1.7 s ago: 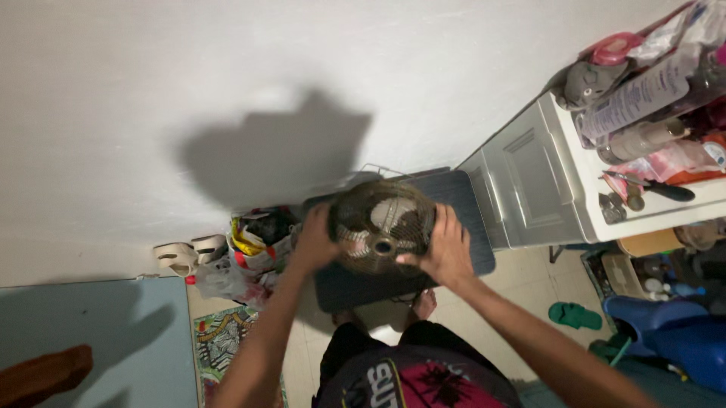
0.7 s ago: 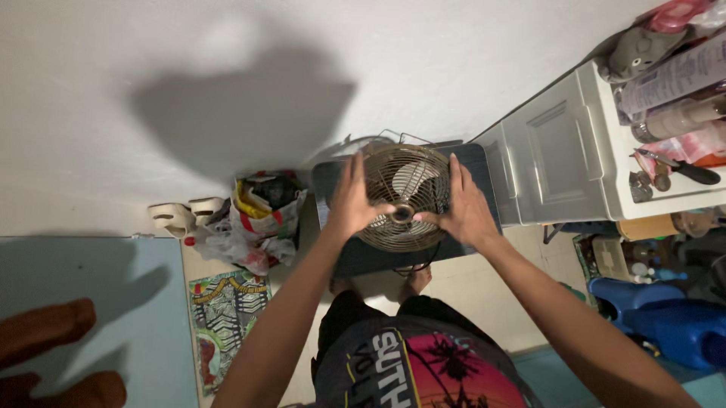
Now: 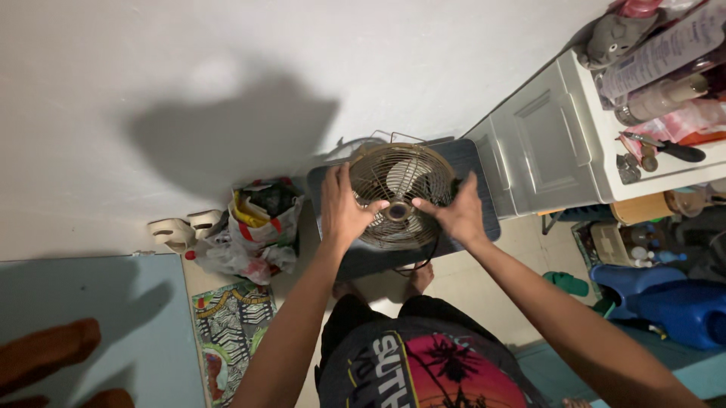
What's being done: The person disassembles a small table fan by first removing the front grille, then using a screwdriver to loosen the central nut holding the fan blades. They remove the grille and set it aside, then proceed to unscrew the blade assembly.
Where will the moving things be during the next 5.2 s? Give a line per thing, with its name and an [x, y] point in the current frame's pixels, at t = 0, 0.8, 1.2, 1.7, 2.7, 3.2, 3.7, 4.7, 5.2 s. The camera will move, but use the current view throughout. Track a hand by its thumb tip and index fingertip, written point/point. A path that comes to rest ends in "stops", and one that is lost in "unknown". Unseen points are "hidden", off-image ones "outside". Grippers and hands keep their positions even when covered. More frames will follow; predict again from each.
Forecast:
left hand: [387, 204]/[345, 164] [392, 200]/[349, 163] [386, 198]/[341, 167] [368, 214]/[351, 215] [359, 209]/[346, 210] [363, 225]/[373, 234] [383, 234]/[409, 234] [387, 234]/[421, 231] [393, 230]/[423, 233]
right hand: [416, 205]/[470, 174] [426, 198]/[454, 197] [424, 202]/[459, 200] [423, 204]/[461, 167] [414, 195]/[439, 154] [429, 187]/[423, 149] [431, 188]/[425, 148] [428, 184]/[425, 145] [432, 179]/[420, 147]

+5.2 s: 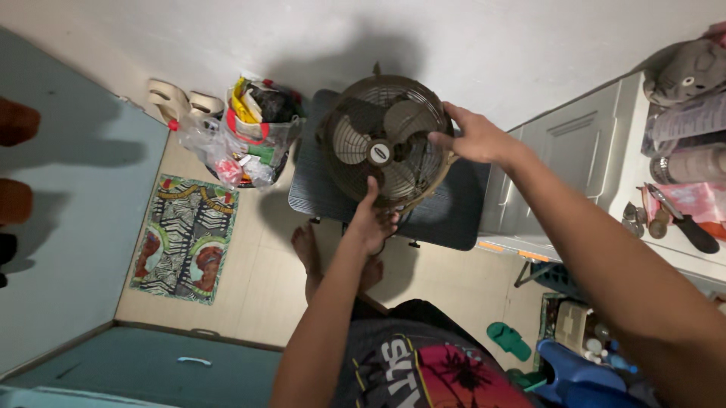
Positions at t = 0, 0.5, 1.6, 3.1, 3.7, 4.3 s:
round wire front fan grille: [381, 147] [380, 149] [380, 144] [396, 44] [461, 122] [451, 216]
left hand: [369, 180]/[398, 203] [367, 178]/[359, 183] [363, 170]/[348, 178] [229, 72]/[299, 63] [215, 43]/outside [418, 144]/[442, 104]
right hand: [431, 139]/[436, 105] [421, 149]/[443, 98] [425, 142]/[440, 105] [589, 16]/[483, 33] outside [523, 237]/[557, 216]

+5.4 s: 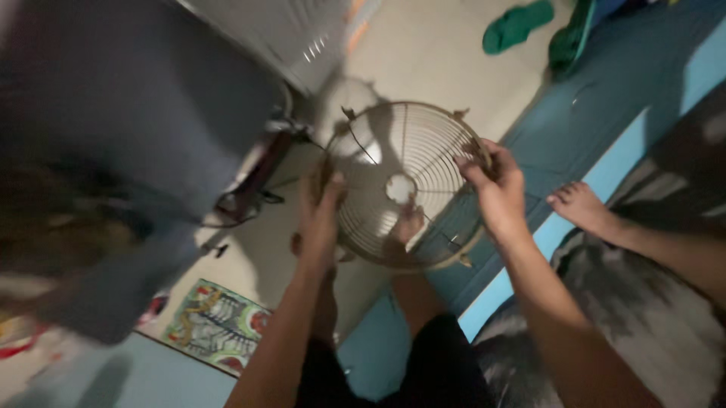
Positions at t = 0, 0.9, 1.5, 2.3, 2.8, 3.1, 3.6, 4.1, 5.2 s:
small table fan with white blades: [57, 227] [57, 227] [57, 227] [57, 227] [57, 227] [57, 227] [57, 227] [57, 227] [96, 255]
round wire front fan grille: [403, 186] [377, 150] [365, 156] stops
left hand: [337, 174]/[322, 153] [352, 148]/[336, 149] [364, 153]/[350, 135] unknown
right hand: [463, 162]/[474, 140] [403, 149]/[414, 137] [403, 141]/[430, 124] outside/[453, 286] unknown

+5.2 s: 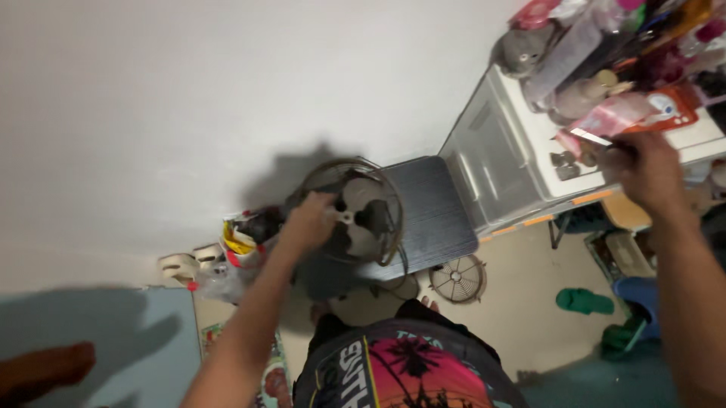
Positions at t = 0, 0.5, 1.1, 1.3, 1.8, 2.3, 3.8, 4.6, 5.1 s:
black-handled screwdriver: [607, 143] [532, 156] [394, 183] [398, 181] [400, 186] [403, 196] [373, 229] stops
left hand: [333, 215]/[332, 193] [334, 204]/[313, 179] [327, 195]/[320, 161] [331, 194]/[324, 163] [337, 185]/[326, 167] [341, 244]/[335, 207] [351, 260]/[350, 190] stops
right hand: [612, 156]/[617, 146] [526, 171]/[536, 151] [392, 193]/[403, 197] [394, 191]/[403, 193] [394, 198]/[402, 197] [398, 206]/[404, 196] [377, 234]/[375, 231] [378, 234]/[376, 224] [384, 240]/[381, 231]

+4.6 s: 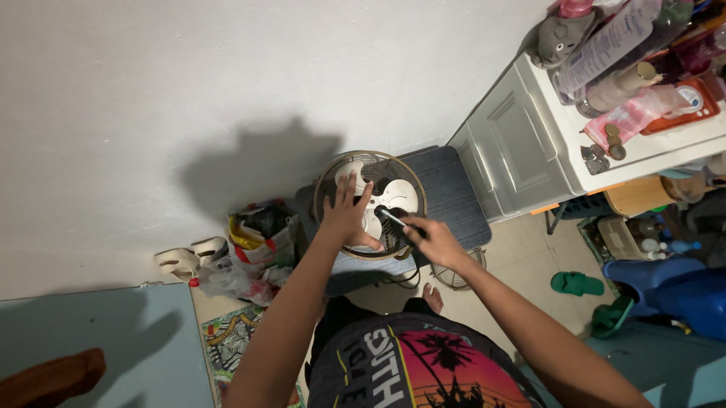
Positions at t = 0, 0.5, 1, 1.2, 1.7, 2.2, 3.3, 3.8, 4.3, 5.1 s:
left hand: [377, 254]/[370, 182] [379, 253]/[369, 183] [380, 253]/[370, 182] [380, 251]/[370, 181] [378, 251]/[369, 182] [379, 252]/[370, 184] [359, 212]/[347, 212] [378, 206]/[365, 211] [383, 206]/[371, 211] [382, 208]/[371, 213]
right hand: [404, 228]/[400, 217] [409, 233]/[404, 223] [402, 234]/[404, 225] [405, 235]/[409, 229] [413, 234]/[419, 231] [407, 239]/[411, 236] [407, 243]/[415, 233] [413, 239]/[414, 232] [405, 245]/[413, 236] [418, 246]/[412, 258]

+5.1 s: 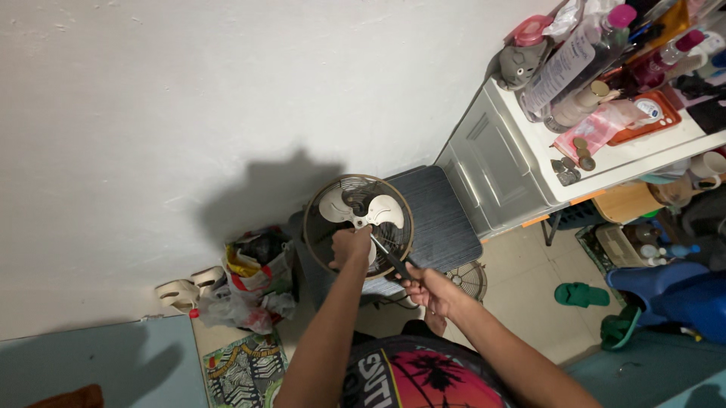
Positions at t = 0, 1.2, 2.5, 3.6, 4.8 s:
right hand: [409, 265]/[403, 277] [406, 267]/[405, 259] [414, 261]/[402, 276] [422, 260]/[413, 269] [413, 256]/[399, 270]

